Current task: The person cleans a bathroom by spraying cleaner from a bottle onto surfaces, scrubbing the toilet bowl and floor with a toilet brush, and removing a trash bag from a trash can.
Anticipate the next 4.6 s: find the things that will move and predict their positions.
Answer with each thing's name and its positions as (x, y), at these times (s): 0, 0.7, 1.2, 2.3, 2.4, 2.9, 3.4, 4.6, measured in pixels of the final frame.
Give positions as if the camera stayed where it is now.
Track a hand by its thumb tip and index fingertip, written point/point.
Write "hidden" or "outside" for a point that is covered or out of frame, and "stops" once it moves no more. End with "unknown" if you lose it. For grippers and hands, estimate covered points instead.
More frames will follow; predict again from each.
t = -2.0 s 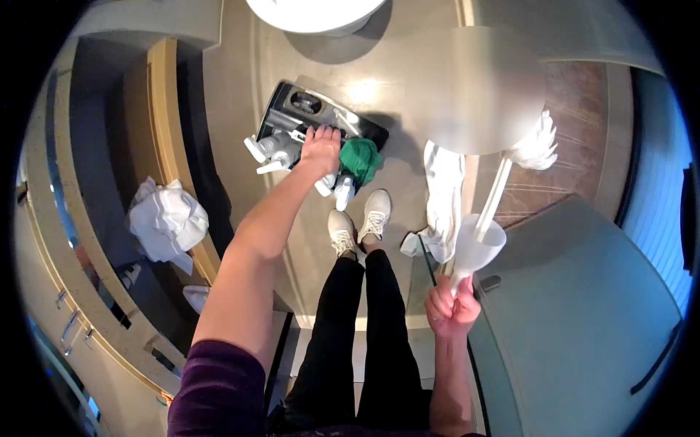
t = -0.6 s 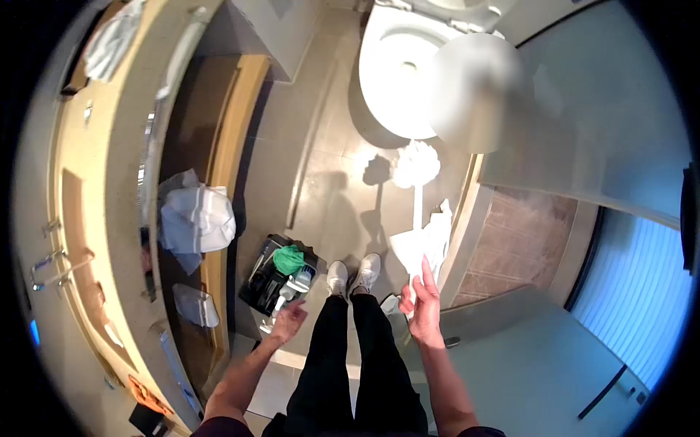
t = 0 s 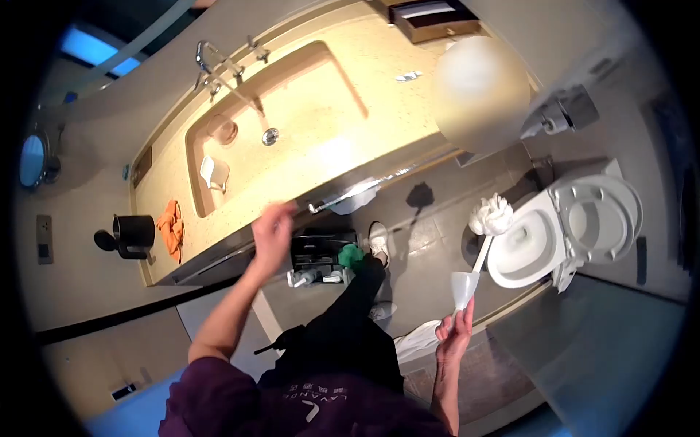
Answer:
white toilet brush with cone guard: (478, 262) (486, 180) (505, 219) (514, 240) (511, 232) (499, 231) (499, 244) (504, 268)
thin beige toothbrush: hidden hidden outside outside outside outside outside (407, 72)
left hand: (289, 212)/(295, 207) (297, 120)/(291, 111) (411, 77)/(409, 70) (382, 30)/(377, 29) (374, 24)/(373, 27) (403, 1)/outside outside (488, 125)/(500, 108)
right hand: (461, 311)/(471, 297) (479, 224)/(486, 214) (498, 266)/(502, 252) (499, 288)/(507, 278) (497, 281)/(504, 271) (485, 277)/(492, 268) (485, 288)/(491, 277) (493, 306)/(503, 288)

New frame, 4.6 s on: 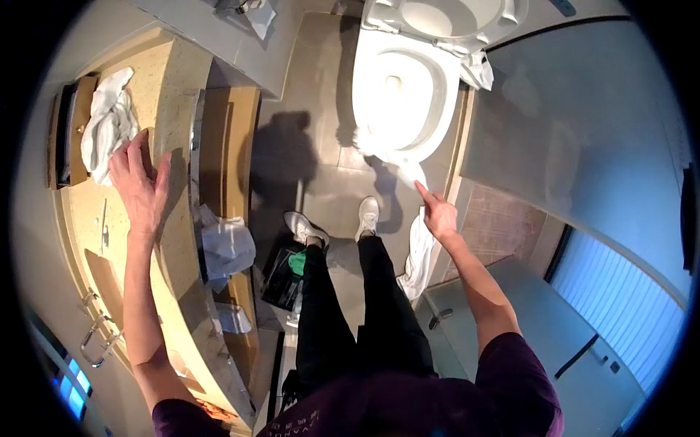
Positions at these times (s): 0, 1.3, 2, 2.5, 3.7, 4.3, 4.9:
white toilet brush with cone guard: (398, 161) (459, 78) (381, 162) (398, 111) (402, 111) (391, 77) (391, 96)
right hand: (429, 206)/(418, 182) (487, 117)/(476, 94) (406, 209)/(402, 181) (409, 130)/(407, 115) (417, 134)/(413, 124) (404, 90)/(401, 85) (398, 113)/(398, 107)

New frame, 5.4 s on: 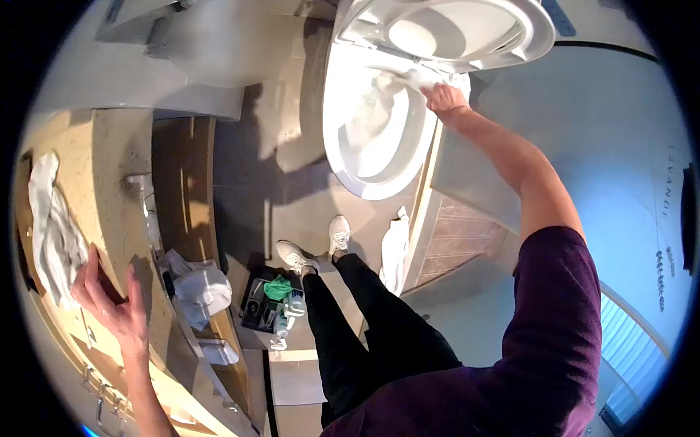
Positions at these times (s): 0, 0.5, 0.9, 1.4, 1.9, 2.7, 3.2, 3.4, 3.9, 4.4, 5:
white toilet brush with cone guard: (406, 82) (389, 130) (396, 189) (421, 89) (457, 96) (354, 118) (433, 178) (431, 179) (365, 190) (536, 112) (442, 24)
left hand: (124, 270)/(91, 246) (121, 281)/(88, 252) (121, 280)/(86, 258) (122, 272)/(90, 250) (125, 271)/(92, 249) (123, 276)/(90, 255) (127, 275)/(94, 255) (127, 273)/(94, 255) (124, 280)/(91, 260) (126, 286)/(92, 267) (349, 261)/(352, 243)
right hand: (432, 101)/(428, 91) (429, 148)/(409, 129) (431, 200)/(423, 185) (451, 133)/(440, 105) (470, 148)/(469, 121) (383, 170)/(376, 136) (460, 230)/(449, 205) (447, 223)/(442, 200) (370, 233)/(371, 204) (523, 188)/(539, 168) (488, 62)/(464, 39)

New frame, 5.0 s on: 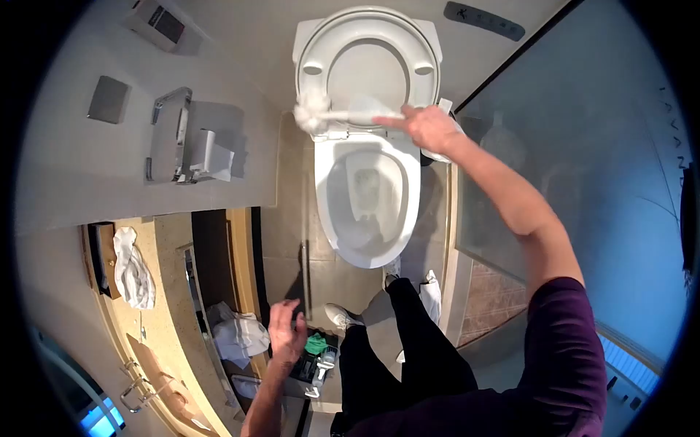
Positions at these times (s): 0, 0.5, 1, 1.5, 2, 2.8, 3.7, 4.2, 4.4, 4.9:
white toilet brush with cone guard: (350, 116) (438, 140) (353, 87) (429, 153) (407, 224) (339, 127) (440, 199) (366, 201) (371, 235) (332, 242)
white toilet seat: (367, 74) (367, 74) (367, 74) (367, 74) (376, 88) hidden (370, 202) stops
white toilet lid: (367, 68) (367, 68) (367, 68) (367, 68) (379, 78) (370, 205) (380, 87) (368, 96) stops
left hand: (298, 317)/(297, 304) (319, 308)/(319, 302) (317, 311)/(316, 305) (311, 109)/(295, 96) (314, 39)/(329, 59) (346, 264)/(336, 260) (315, 55)/(324, 66) (309, 291)/(309, 286) (304, 328)/(303, 324) (284, 335)/(282, 333)
right hand: (413, 128)/(377, 118) (482, 187)/(465, 161) (424, 132)/(396, 109) (474, 204)/(457, 177) (432, 271)/(432, 249) (374, 149)/(358, 133) (464, 250)/(462, 234) (384, 229)/(384, 210) (397, 264)/(391, 245) (364, 278)/(356, 248)

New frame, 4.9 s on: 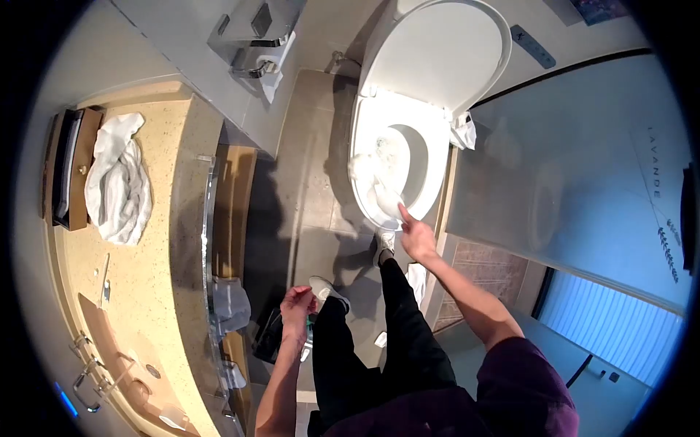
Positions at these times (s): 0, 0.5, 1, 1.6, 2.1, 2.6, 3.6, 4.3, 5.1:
white toilet brush with cone guard: (378, 186) (377, 164) (405, 214) (399, 239) (459, 167) (380, 180) (436, 163) (407, 45) (401, 96)
left hand: (310, 293)/(307, 290) (302, 299)/(301, 295) (310, 298)/(308, 292) (327, 299)/(326, 295) (339, 287)/(339, 284) (352, 286)/(351, 281) (367, 268)/(366, 265) (399, 216)/(397, 214) (405, 199)/(402, 196)
right hand: (409, 224)/(403, 195) (400, 205)/(394, 177) (433, 265)/(424, 237) (430, 281)/(420, 255) (482, 204)/(472, 184) (401, 223)/(395, 200) (448, 199)/(449, 179) (433, 96)/(425, 71) (433, 133)/(419, 110)

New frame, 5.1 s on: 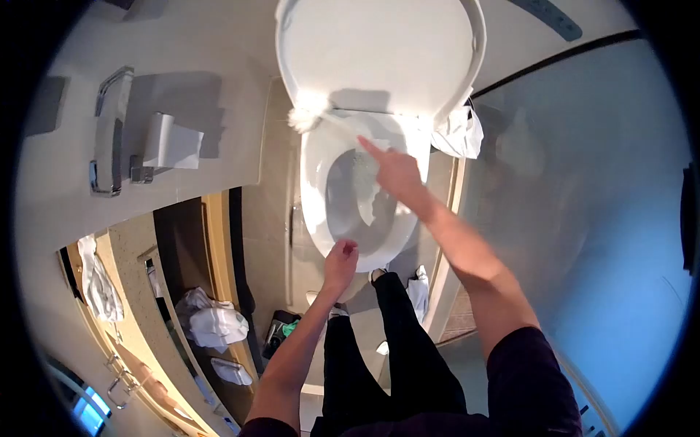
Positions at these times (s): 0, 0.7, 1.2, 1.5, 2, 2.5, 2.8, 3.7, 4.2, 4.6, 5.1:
white toilet brush with cone guard: (337, 125) (453, 154) (500, 190) (512, 188) (333, 100) (475, 149) (447, 217) (294, 253) (279, 232) (260, 241) (273, 263)
white toilet seat: (361, 191) (364, 195) (389, 66) (392, 77) (388, 75) (384, 73) (382, 72) (390, 84) stops
white toilet lid: (380, 52) (380, 52) (380, 52) (388, 45) (359, 199) (365, 185) (386, 49) (384, 69) stops
left hand: (357, 253)/(355, 247) (381, 280)/(374, 252) (432, 10)/outside (392, 43)/(356, 2) (337, 282)/(356, 261) (362, 243)/(349, 208) (341, 5)/outside (302, 349)/(299, 341) (298, 329)/(296, 324) (296, 329)/(294, 325) (311, 338)/(308, 333)
right hand: (390, 167)/(365, 139) (494, 215)/(480, 182) (496, 246)/(505, 226) (507, 244)/(515, 224) (382, 135)/(362, 109) (496, 204)/(490, 171) (457, 268)/(462, 247) (305, 278)/(306, 261) (276, 254)/(285, 238) (266, 261)/(268, 246) (292, 279)/(286, 270)

